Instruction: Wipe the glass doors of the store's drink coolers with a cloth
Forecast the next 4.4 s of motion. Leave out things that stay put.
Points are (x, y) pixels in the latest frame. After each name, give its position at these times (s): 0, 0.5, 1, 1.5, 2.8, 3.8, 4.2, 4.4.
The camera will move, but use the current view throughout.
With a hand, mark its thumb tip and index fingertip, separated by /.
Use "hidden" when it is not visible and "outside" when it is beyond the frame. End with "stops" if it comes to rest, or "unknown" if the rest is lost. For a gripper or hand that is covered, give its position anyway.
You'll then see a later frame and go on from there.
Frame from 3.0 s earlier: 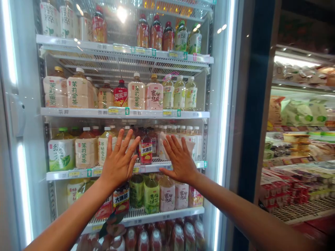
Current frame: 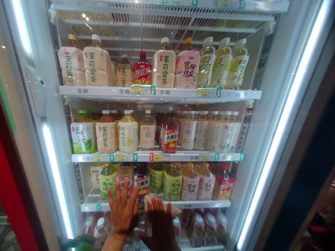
white cloth: (161, 209) (161, 188) (166, 164) (162, 207) (185, 199) (196, 182) (191, 185) (188, 193)
right hand: (137, 233)/(146, 201) (136, 212)/(149, 180) (140, 186)/(154, 156) (141, 223)/(147, 197) (162, 205)/(171, 188) (173, 189)/(187, 172) (168, 194)/(184, 177) (167, 198)/(179, 182)

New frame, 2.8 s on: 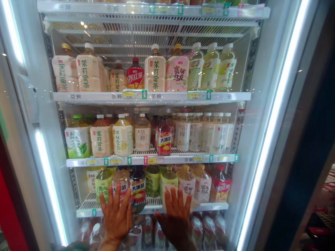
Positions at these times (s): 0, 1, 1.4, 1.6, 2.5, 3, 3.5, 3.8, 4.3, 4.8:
white cloth: (178, 202) (188, 184) (183, 187) (180, 196) (153, 179) (154, 214) (153, 182) (156, 216) (156, 201) (157, 178)
right hand: (156, 209)/(164, 191) (165, 192)/(178, 175) (161, 198)/(175, 180) (160, 202)/(171, 185) (127, 203)/(138, 173) (130, 237)/(138, 205) (137, 189)/(137, 176) (142, 214)/(141, 204) (135, 215)/(141, 194) (132, 191)/(142, 170)

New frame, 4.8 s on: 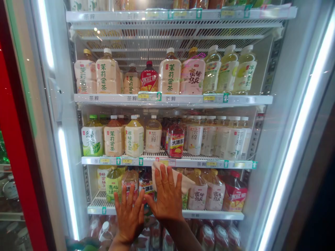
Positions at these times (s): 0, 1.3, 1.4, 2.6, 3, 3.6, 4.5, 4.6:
white cloth: (171, 181) (191, 178) (191, 175) (169, 210) (169, 210) (172, 183) (183, 235) (184, 232)
right hand: (145, 192)/(156, 171) (166, 189)/(177, 170) (164, 185)/(178, 165) (147, 224)/(153, 198) (147, 225)/(154, 201) (145, 196)/(157, 173) (168, 250)/(165, 233) (174, 243)/(169, 227)

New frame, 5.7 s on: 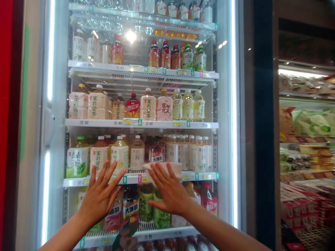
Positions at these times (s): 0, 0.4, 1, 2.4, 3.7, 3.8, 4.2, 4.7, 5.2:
white cloth: (164, 172) (141, 158) (108, 177) (108, 164) (118, 150) (120, 150) (113, 189) (109, 194) (103, 156)
right hand: (149, 203)/(148, 171) (130, 188)/(122, 161) (102, 204)/(97, 173) (156, 172)/(157, 153) (154, 180)/(155, 160) stops

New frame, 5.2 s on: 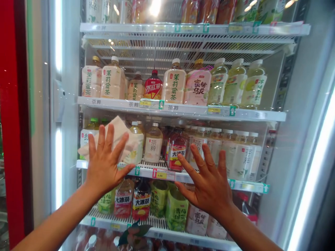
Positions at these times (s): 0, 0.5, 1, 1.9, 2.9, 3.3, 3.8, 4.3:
white cloth: (110, 141) (131, 144) (138, 198) (126, 142) (105, 192) (99, 142) (109, 142) (127, 180)
left hand: (135, 165)/(128, 137) (152, 171)/(153, 143) (158, 222)/(164, 195) (150, 170)/(146, 139) (129, 211)/(122, 184) (124, 164)/(113, 134) (134, 166)/(126, 137) (149, 201)/(149, 172)

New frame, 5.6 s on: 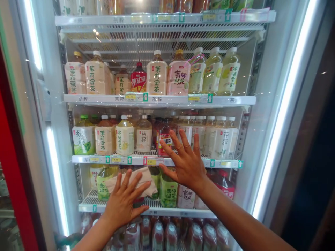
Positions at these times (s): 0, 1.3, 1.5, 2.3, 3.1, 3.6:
white cloth: (131, 185) (100, 180) (78, 129) (92, 133) (127, 164) (128, 127)
left hand: (149, 204)/(149, 180) (120, 192)/(113, 171) (105, 147)/(91, 123) (119, 152)/(106, 128) (147, 187)/(144, 160) (150, 151)/(145, 123)

